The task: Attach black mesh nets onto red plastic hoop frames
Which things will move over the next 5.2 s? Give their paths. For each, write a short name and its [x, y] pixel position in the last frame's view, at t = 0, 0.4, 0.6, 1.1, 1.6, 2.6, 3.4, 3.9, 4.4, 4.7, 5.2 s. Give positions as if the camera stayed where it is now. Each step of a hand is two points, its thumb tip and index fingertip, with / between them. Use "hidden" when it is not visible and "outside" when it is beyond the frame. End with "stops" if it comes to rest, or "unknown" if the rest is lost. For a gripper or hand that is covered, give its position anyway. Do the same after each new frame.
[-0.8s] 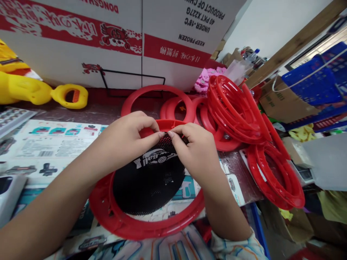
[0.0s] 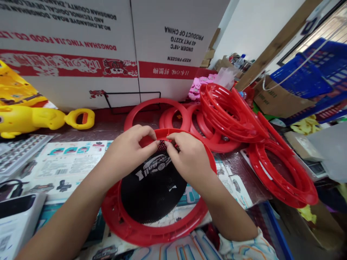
red plastic hoop frame: [157, 188] [149, 191] [151, 190] [155, 183] [154, 182] [156, 181] [155, 180] [156, 180] [157, 182] [153, 184] [145, 187]
black mesh net with white logo: [153, 179] [150, 180] [151, 179] [153, 176] [152, 174] [153, 174] [152, 173] [153, 174] [153, 175] [151, 177] [145, 179]
left hand: [158, 140]/[155, 141] [149, 140]/[151, 129] [153, 136]/[156, 124] [160, 138]/[156, 140] [160, 134]/[152, 141] [157, 136]/[152, 135] [158, 135]/[153, 124] [165, 136]/[151, 132] [164, 136]/[149, 135] [160, 135]/[144, 136] [154, 128]/[156, 129]
right hand: [168, 142]/[165, 141] [164, 147]/[165, 148] [166, 145]/[164, 148] [164, 141]/[163, 145] [166, 135]/[165, 141] [177, 136]/[175, 141] [178, 137]/[174, 142] [176, 135]/[173, 141] [175, 134]/[175, 138] [170, 138]/[168, 139] [168, 144]/[168, 144]

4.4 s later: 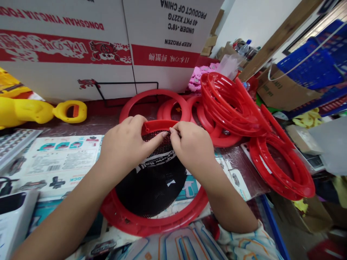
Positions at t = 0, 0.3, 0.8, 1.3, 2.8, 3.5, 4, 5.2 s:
red plastic hoop frame: [155, 178] [151, 181] [142, 184] [139, 186] [135, 188] [140, 184] [141, 185] [129, 192]
black mesh net with white logo: [151, 172] [148, 173] [142, 176] [140, 181] [139, 180] [143, 177] [144, 177] [124, 178]
left hand: [162, 130]/[146, 128] [158, 130]/[140, 130] [150, 122]/[154, 123] [166, 127]/[164, 122] [164, 127]/[158, 128] [170, 139]/[157, 142] [168, 137]/[156, 142] [164, 130]/[163, 118]
right hand: [174, 128]/[174, 132] [169, 132]/[166, 133] [167, 139]/[166, 139] [175, 138]/[171, 142] [178, 142]/[172, 138] [179, 138]/[176, 132] [178, 136]/[175, 131] [139, 181]/[159, 145]

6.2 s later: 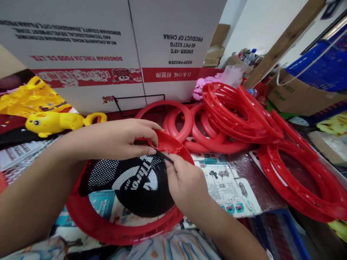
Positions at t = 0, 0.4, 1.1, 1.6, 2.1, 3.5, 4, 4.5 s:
red plastic hoop frame: [129, 185] [134, 181] [136, 180] [136, 179] [134, 178] [157, 166] [151, 173] [146, 179]
black mesh net with white logo: [130, 179] [136, 174] [138, 175] [139, 174] [142, 174] [156, 168] [151, 170] [146, 171]
left hand: [154, 147]/[154, 150] [161, 137]/[154, 144] [162, 137]/[156, 143] [161, 138]/[156, 143] [168, 147]/[164, 147] [173, 135]/[174, 129] unknown
right hand: [168, 159]/[163, 155] [174, 160]/[163, 150] [174, 161]/[164, 146] [174, 158]/[167, 146] [173, 152]/[172, 157] unknown

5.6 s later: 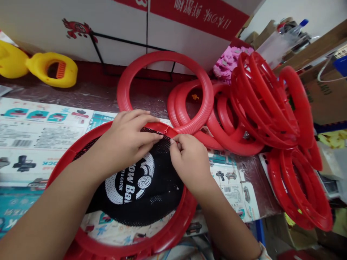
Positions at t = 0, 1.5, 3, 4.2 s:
red plastic hoop frame: [122, 194] [121, 198] [144, 197] [129, 197]
black mesh net with white logo: [132, 181] [130, 181] [136, 189] [127, 194]
left hand: [155, 137]/[162, 139] [154, 130]/[157, 119] [134, 122]/[136, 122] [126, 128]/[125, 133]
right hand: [175, 140]/[171, 146] [177, 143]/[175, 144] [142, 148]/[146, 152] [142, 125]/[147, 133]

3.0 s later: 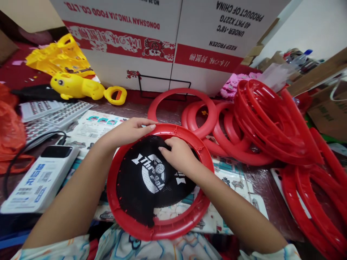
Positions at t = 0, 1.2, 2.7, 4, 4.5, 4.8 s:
red plastic hoop frame: [159, 181] [149, 178] [146, 177] stops
black mesh net with white logo: [153, 176] [148, 175] [147, 175] stops
left hand: [159, 126]/[158, 128] [153, 130]/[151, 134] [152, 132]/[151, 135] [152, 132]/[151, 136] [152, 132]/[151, 136] [161, 129]/[155, 125]
right hand: [160, 146]/[163, 150] [163, 129]/[164, 136] [169, 132]/[168, 136] [171, 129]/[168, 125] stops

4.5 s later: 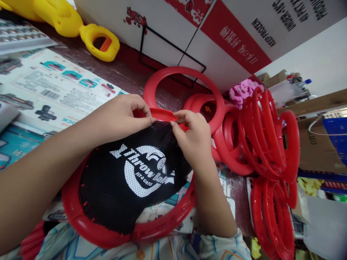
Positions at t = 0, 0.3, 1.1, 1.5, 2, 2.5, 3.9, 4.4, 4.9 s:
red plastic hoop frame: [130, 177] [132, 178] [134, 172] [138, 193] [148, 192] hidden [197, 205] [198, 199] [197, 198]
black mesh net with white logo: [133, 175] [133, 176] [129, 172] [136, 196] [134, 212] [124, 251] [188, 228] [190, 220] [191, 216]
left hand: [151, 117]/[147, 122] [164, 118]/[155, 108] [156, 108]/[142, 104] [137, 125]/[132, 118] [151, 132]/[168, 118] unknown
right hand: [175, 120]/[171, 115] [175, 121]/[170, 115] [165, 147]/[164, 144] [152, 139]/[150, 135] [168, 146]/[173, 151] [185, 168]/[188, 178] [228, 143]/[213, 142] [228, 137]/[208, 142] [231, 148]/[217, 147]

